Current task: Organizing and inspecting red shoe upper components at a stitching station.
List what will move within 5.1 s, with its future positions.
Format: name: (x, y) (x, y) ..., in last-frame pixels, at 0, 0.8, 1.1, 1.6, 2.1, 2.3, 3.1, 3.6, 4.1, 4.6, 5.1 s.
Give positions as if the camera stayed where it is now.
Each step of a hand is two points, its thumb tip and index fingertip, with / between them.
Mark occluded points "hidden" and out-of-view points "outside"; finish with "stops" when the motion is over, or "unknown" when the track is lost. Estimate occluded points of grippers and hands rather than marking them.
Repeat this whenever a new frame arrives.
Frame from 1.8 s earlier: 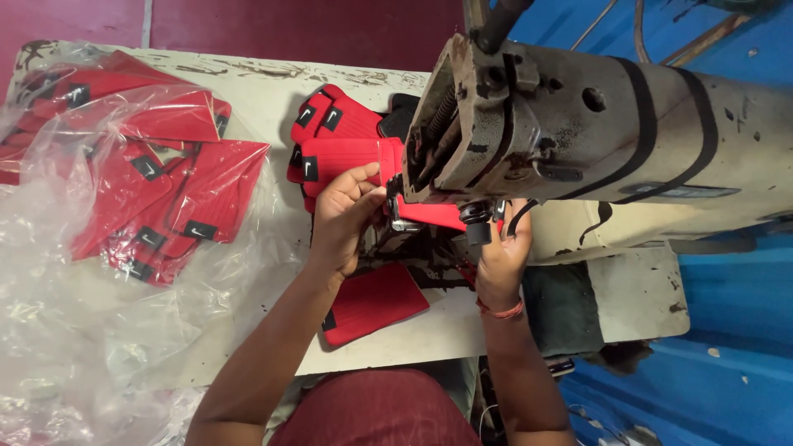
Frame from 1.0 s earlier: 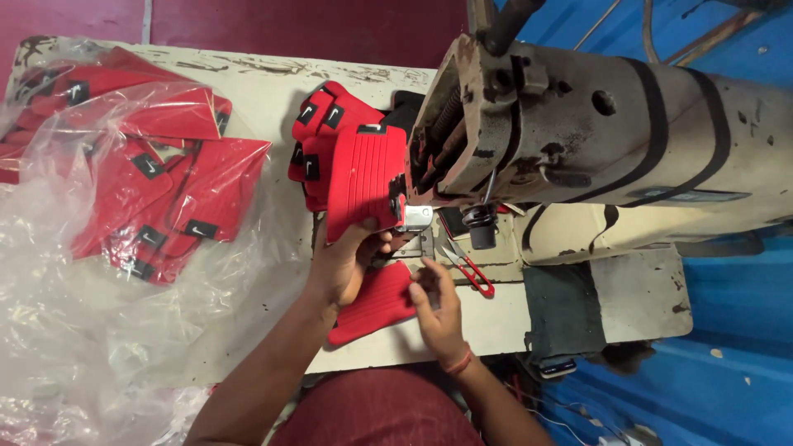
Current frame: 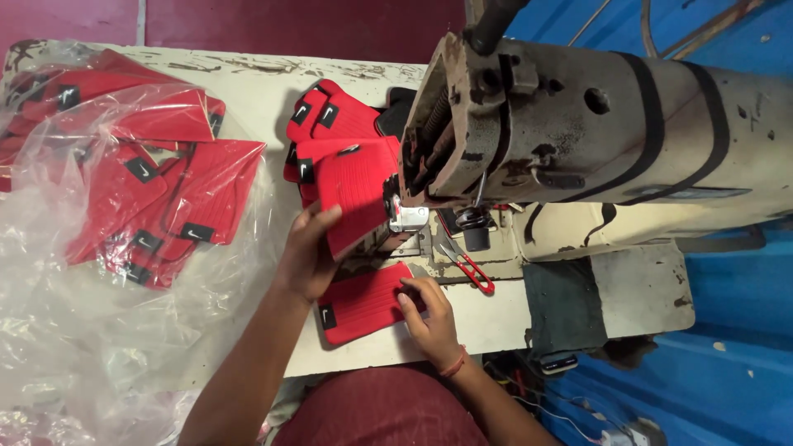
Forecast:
red shoe tongue with black logo label: (357, 198) (332, 233) (334, 221) (334, 185) (343, 183) (337, 183) (373, 217) (361, 241) (442, 271) (451, 258) (451, 267)
red shoe tongue with black logo label: (368, 304) (371, 307) (373, 303) (378, 300) (379, 304) (379, 303) (408, 302) stops
left hand: (333, 207)/(350, 195) (369, 256)/(360, 225) (371, 239)/(361, 211) (365, 204)/(367, 193) (318, 191)/(331, 186) (304, 202)/(311, 192) (351, 305)/(358, 293) (361, 201)/(363, 168) (387, 260)/(376, 251) (394, 257)/(386, 221) (391, 260)/(387, 224)
right hand: (402, 295)/(402, 279) (401, 295)/(403, 284) (401, 294)/(402, 283) (403, 294)/(403, 284) (404, 296)/(403, 285) (405, 297)/(403, 286) (347, 303)/(357, 254) (366, 304)/(367, 272) (461, 327)/(457, 283) (493, 301)/(516, 259) (484, 316)/(522, 274)

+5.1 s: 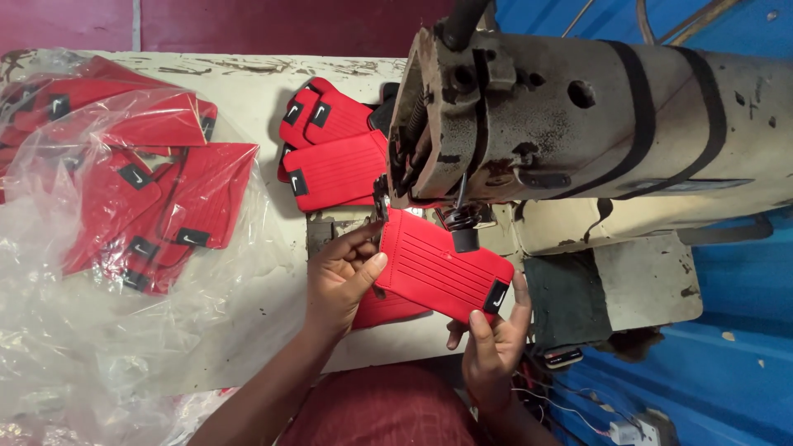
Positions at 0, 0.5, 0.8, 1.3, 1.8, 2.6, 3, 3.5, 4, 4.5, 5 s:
red shoe tongue with black logo label: (444, 266) (444, 248) (445, 230) (435, 216) (429, 206) (350, 176) (343, 188) (325, 221) (326, 234) (330, 224) (325, 198)
red shoe tongue with black logo label: (387, 308) (387, 308) (387, 308) (387, 308) (387, 308) (373, 291) (368, 296) (367, 299) (369, 302) (381, 293) (381, 293)
left hand: (382, 261)/(378, 225) (378, 243)/(376, 219) (377, 238)/(376, 218) (372, 211)/(372, 194) (375, 173)/(386, 174) (352, 215)/(354, 205) (329, 203)/(339, 182) (337, 243)/(339, 211) (353, 254)/(347, 228) (360, 240)/(352, 214) (353, 207)/(357, 194)
right hand: (478, 315)/(517, 271) (485, 288)/(514, 244) (489, 260)/(517, 216) (484, 225)/(505, 188) (481, 217)/(498, 186) (399, 291)/(399, 273) (395, 294)/(394, 282) (393, 294)/(391, 284) (392, 295)/(390, 285) (448, 287)/(456, 273) (654, 219)/(684, 214)

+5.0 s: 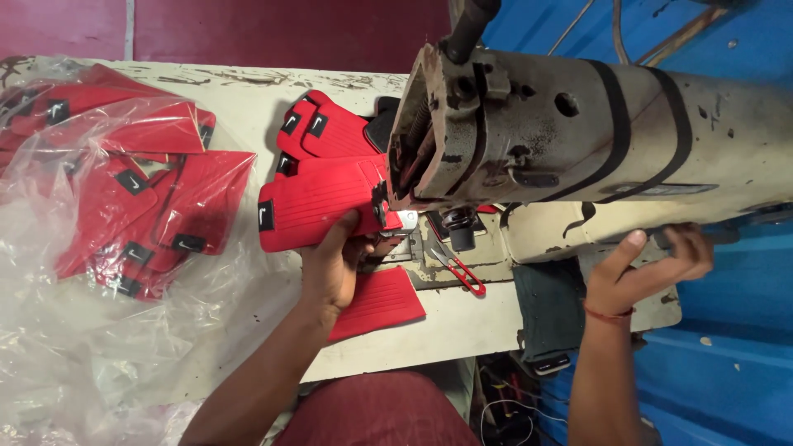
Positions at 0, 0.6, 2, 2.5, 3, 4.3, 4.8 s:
red shoe tongue with black logo label: (325, 207) (323, 199) (308, 162) (322, 157) stops
red shoe tongue with black logo label: (375, 304) (375, 304) (375, 304) (371, 303) (335, 323) (306, 211) (317, 190)
left hand: (352, 216)/(356, 203) (354, 205)/(355, 192) (323, 170)/(325, 169) (412, 352)/(403, 351) (405, 378)/(401, 357) (359, 230)/(362, 221) (364, 207)/(368, 201)
right hand: (638, 233)/(665, 228) (658, 241)/(665, 231) unknown

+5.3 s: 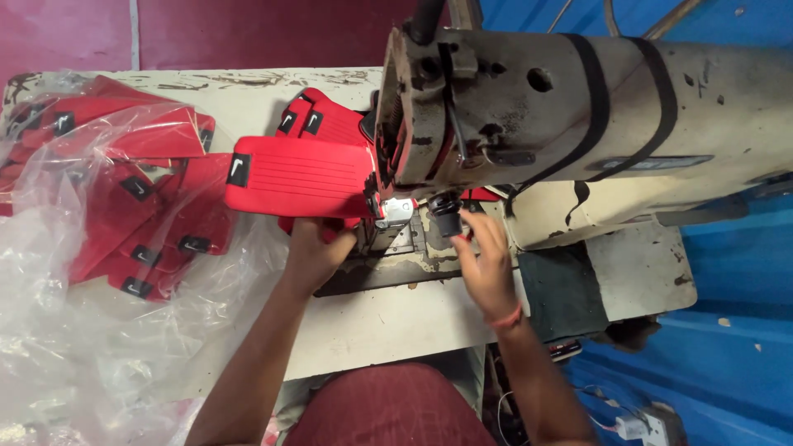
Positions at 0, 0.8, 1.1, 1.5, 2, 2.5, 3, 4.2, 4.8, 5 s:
red shoe tongue with black logo label: (301, 177) (316, 187) (318, 191) (313, 188) (309, 202) (308, 207) (305, 187) (357, 288) (352, 279) (353, 276)
red-handled thread snips: (468, 230) (453, 242) (449, 245) (442, 250) (441, 250) (440, 251) (438, 251) (445, 257) stops
left hand: (355, 225)/(354, 199) (346, 190)/(340, 177) (356, 221)/(356, 208) (316, 209)/(329, 193) (323, 216)/(311, 202) (318, 222)/(312, 208) (310, 203)/(304, 183) (319, 298)/(297, 249) (323, 258)/(309, 222) (318, 253)/(308, 222)
right hand: (457, 237)/(462, 215) (429, 209)/(429, 193) (439, 223)/(438, 214) (444, 261)/(448, 243) (444, 261)/(446, 244) (443, 261)/(448, 244) (443, 262)/(446, 245) (390, 334)/(403, 279) (384, 329)/(394, 271) (388, 325)/(397, 268)

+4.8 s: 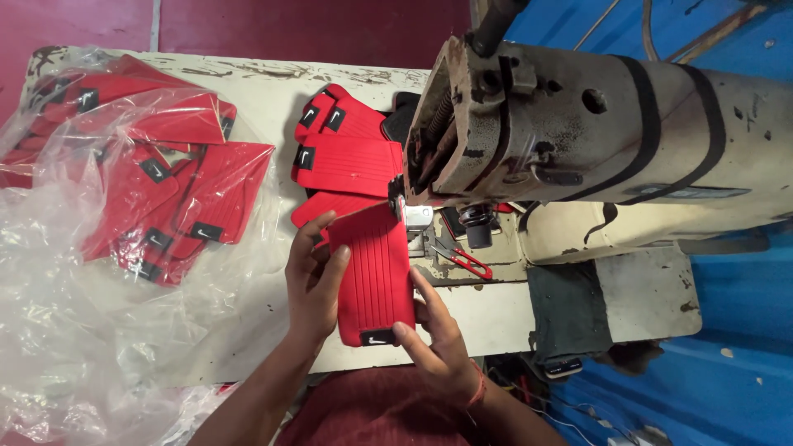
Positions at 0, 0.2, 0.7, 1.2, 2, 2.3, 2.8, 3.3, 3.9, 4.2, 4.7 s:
red shoe tongue with black logo label: (373, 275) (374, 272) (443, 260) (450, 254) (451, 237) (449, 230) (437, 221) (434, 213) (435, 212) (367, 166) (363, 171)
left hand: (344, 252)/(332, 215) (340, 246)/(332, 214) (386, 248)/(384, 224) (395, 250)/(390, 219) (389, 249)/(387, 233) (387, 232)/(383, 214) (381, 204)/(380, 184) (387, 178)/(389, 188) (391, 176)/(386, 186) (371, 205)/(375, 192) (365, 219)/(363, 205)
right hand: (400, 327)/(413, 270) (405, 324)/(416, 267) (494, 273)/(504, 236) (499, 265)/(514, 228) (500, 244)/(508, 208) (499, 233)/(523, 196) (495, 217)/(517, 185) (491, 209)/(505, 184) (494, 206)/(522, 167) (486, 262)/(510, 229) (416, 302)/(418, 283)

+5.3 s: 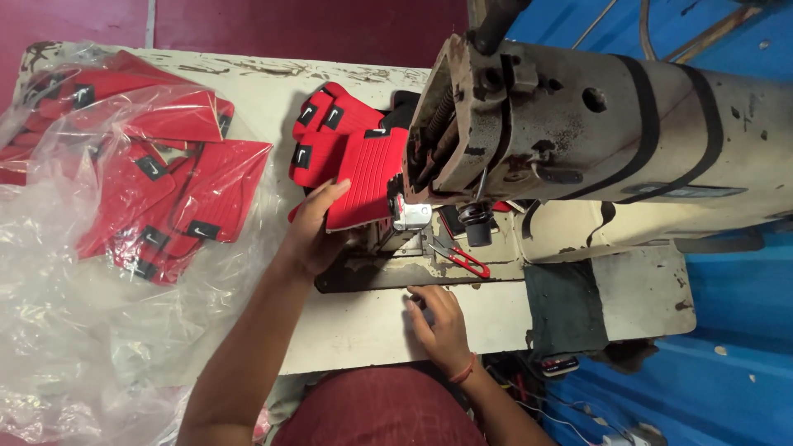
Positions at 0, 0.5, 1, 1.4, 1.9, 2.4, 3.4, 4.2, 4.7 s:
red shoe tongue with black logo label: (365, 180) (333, 229) (336, 238) (337, 229) (334, 201) (334, 190) (332, 192) (334, 193) (327, 248)
left hand: (339, 181)/(365, 177) (363, 250)/(357, 212) (363, 253)/(357, 225) (365, 242)/(357, 219) (362, 211)/(352, 191) (309, 197)/(316, 180) (291, 209)/(271, 170) (295, 211)/(270, 179) (265, 295)/(265, 275)
right hand: (411, 305)/(410, 290) (408, 304)/(409, 291) (409, 304)/(409, 293) (409, 304)/(410, 292) (410, 304)/(410, 293) (410, 303)/(410, 292) (408, 304)/(408, 292) (407, 304)/(408, 293) (418, 325)/(415, 300)

